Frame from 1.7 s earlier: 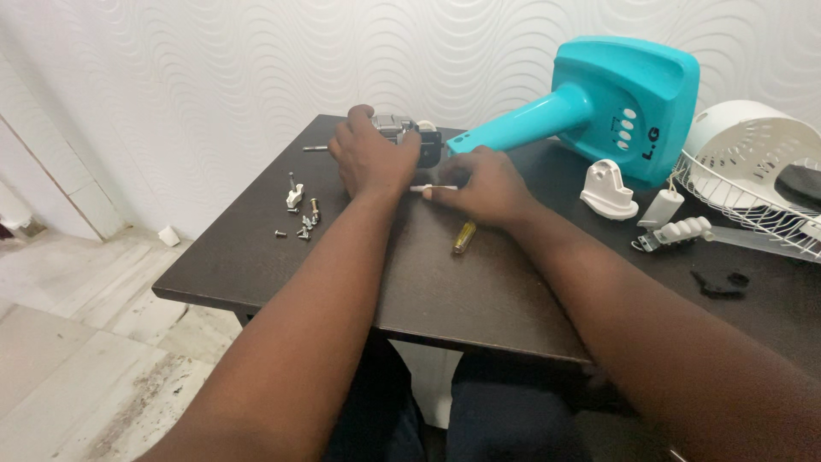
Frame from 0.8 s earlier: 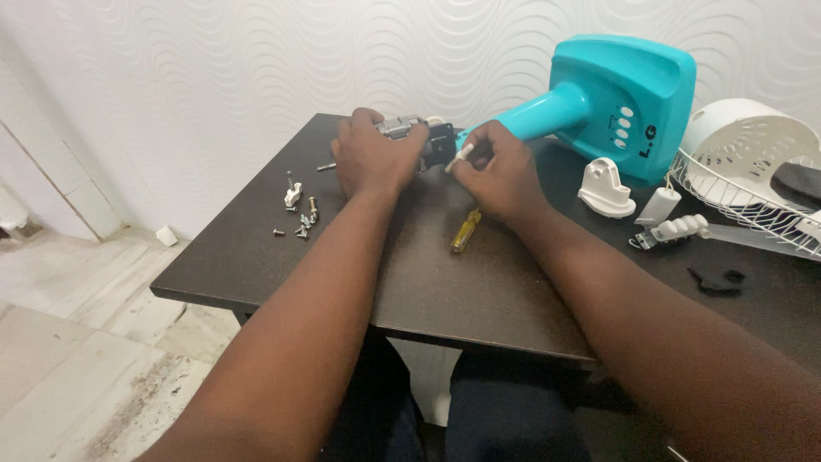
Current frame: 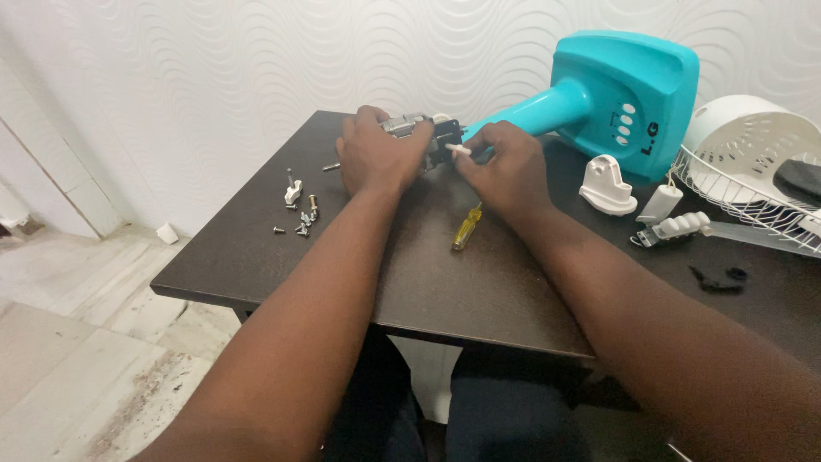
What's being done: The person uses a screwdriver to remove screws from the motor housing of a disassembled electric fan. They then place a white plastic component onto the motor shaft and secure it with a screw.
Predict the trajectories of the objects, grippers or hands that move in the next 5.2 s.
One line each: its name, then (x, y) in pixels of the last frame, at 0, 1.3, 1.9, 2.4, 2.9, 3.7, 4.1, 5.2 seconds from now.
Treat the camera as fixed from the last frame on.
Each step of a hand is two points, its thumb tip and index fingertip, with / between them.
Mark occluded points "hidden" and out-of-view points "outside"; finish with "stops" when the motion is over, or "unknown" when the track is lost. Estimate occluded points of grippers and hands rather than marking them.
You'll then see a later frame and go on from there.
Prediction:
small white plastic pin: (458, 149) (454, 153) (451, 152) (449, 152) (449, 152) (443, 152) (436, 154) (447, 162)
left hand: (426, 126)/(383, 120) (430, 128)/(388, 118) (431, 127)/(388, 119) (429, 130)/(386, 121) (429, 126)/(386, 117) (426, 129)/(380, 115) (419, 130)/(373, 110) (424, 134)/(386, 96)
right hand: (457, 152)/(469, 148) (451, 156)/(469, 159) (448, 153)/(467, 160) (449, 155)/(467, 161) (449, 158)/(467, 161) (446, 163)/(464, 161) (446, 166)/(460, 160) (484, 161)/(495, 169)

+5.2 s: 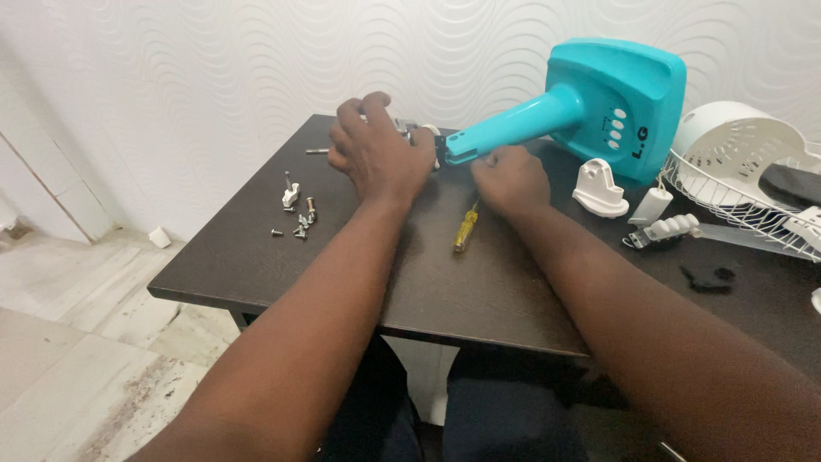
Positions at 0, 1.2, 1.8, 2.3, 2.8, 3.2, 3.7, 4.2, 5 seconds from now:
black plastic gearbox cover: (707, 278) (707, 278) hidden hidden hidden hidden (526, 211) (509, 178) (501, 170)
left hand: (419, 138)/(382, 100) (530, 207)/(518, 199) (558, 262)/(551, 250) (580, 262)/(555, 255) (589, 273)/(563, 265) (569, 241)/(555, 230) (505, 186)/(496, 182) (490, 156)/(479, 157) (431, 118)/(425, 113)
right hand: (478, 164)/(489, 172) (548, 219)/(546, 226) (618, 271)/(624, 267) (640, 268)/(690, 256) (649, 271)/(677, 281) (601, 273)/(614, 273) (535, 224)/(521, 214) (498, 192)/(504, 181) (481, 190)/(486, 167)

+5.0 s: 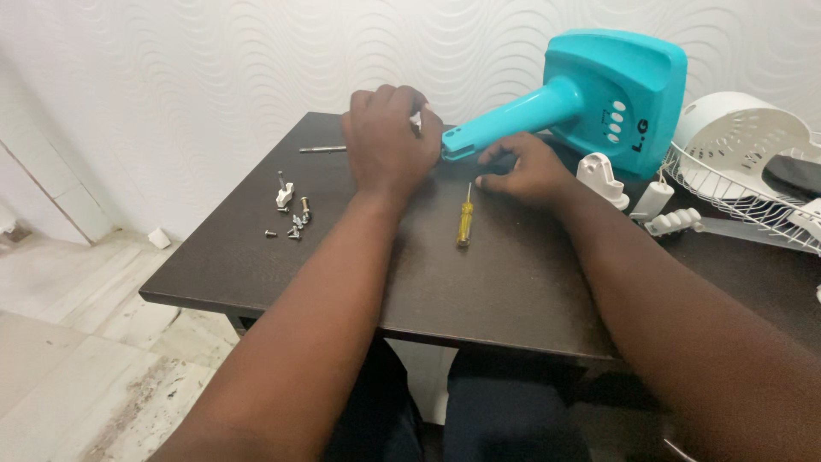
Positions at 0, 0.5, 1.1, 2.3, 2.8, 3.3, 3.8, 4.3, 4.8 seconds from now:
black plastic gearbox cover: (500, 164) (503, 163) (461, 157) (442, 155) (447, 151) (442, 149) (420, 146) stops
left hand: (428, 111)/(421, 106) (405, 126)/(378, 112) (406, 125)/(380, 113) (414, 130)/(392, 118) (435, 144)/(404, 113) (429, 148)/(404, 115) (407, 141)/(376, 113) stops
right hand: (480, 186)/(486, 162) (488, 186)/(494, 163) (471, 164)/(467, 142) (451, 150)/(453, 137) (451, 150)/(454, 136) (453, 155)/(453, 138) (439, 175)/(432, 157) (433, 190)/(423, 171) (434, 186)/(422, 166)

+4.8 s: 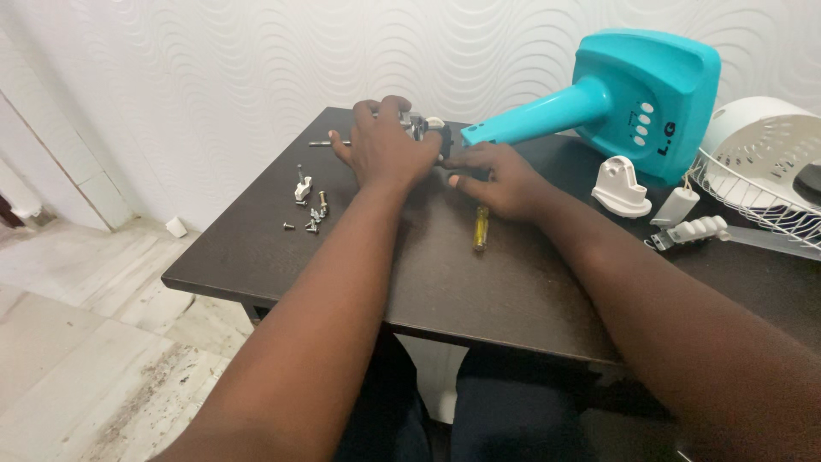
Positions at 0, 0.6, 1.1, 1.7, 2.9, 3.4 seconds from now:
left hand: (431, 136)/(405, 106) (420, 141)/(405, 115) (399, 203)/(380, 182) (370, 239)/(359, 239) (316, 230)/(297, 231) (319, 234)/(296, 225)
right hand: (455, 185)/(443, 164) (460, 181)/(455, 167) (459, 183)/(456, 169) (459, 187)/(456, 176) stops

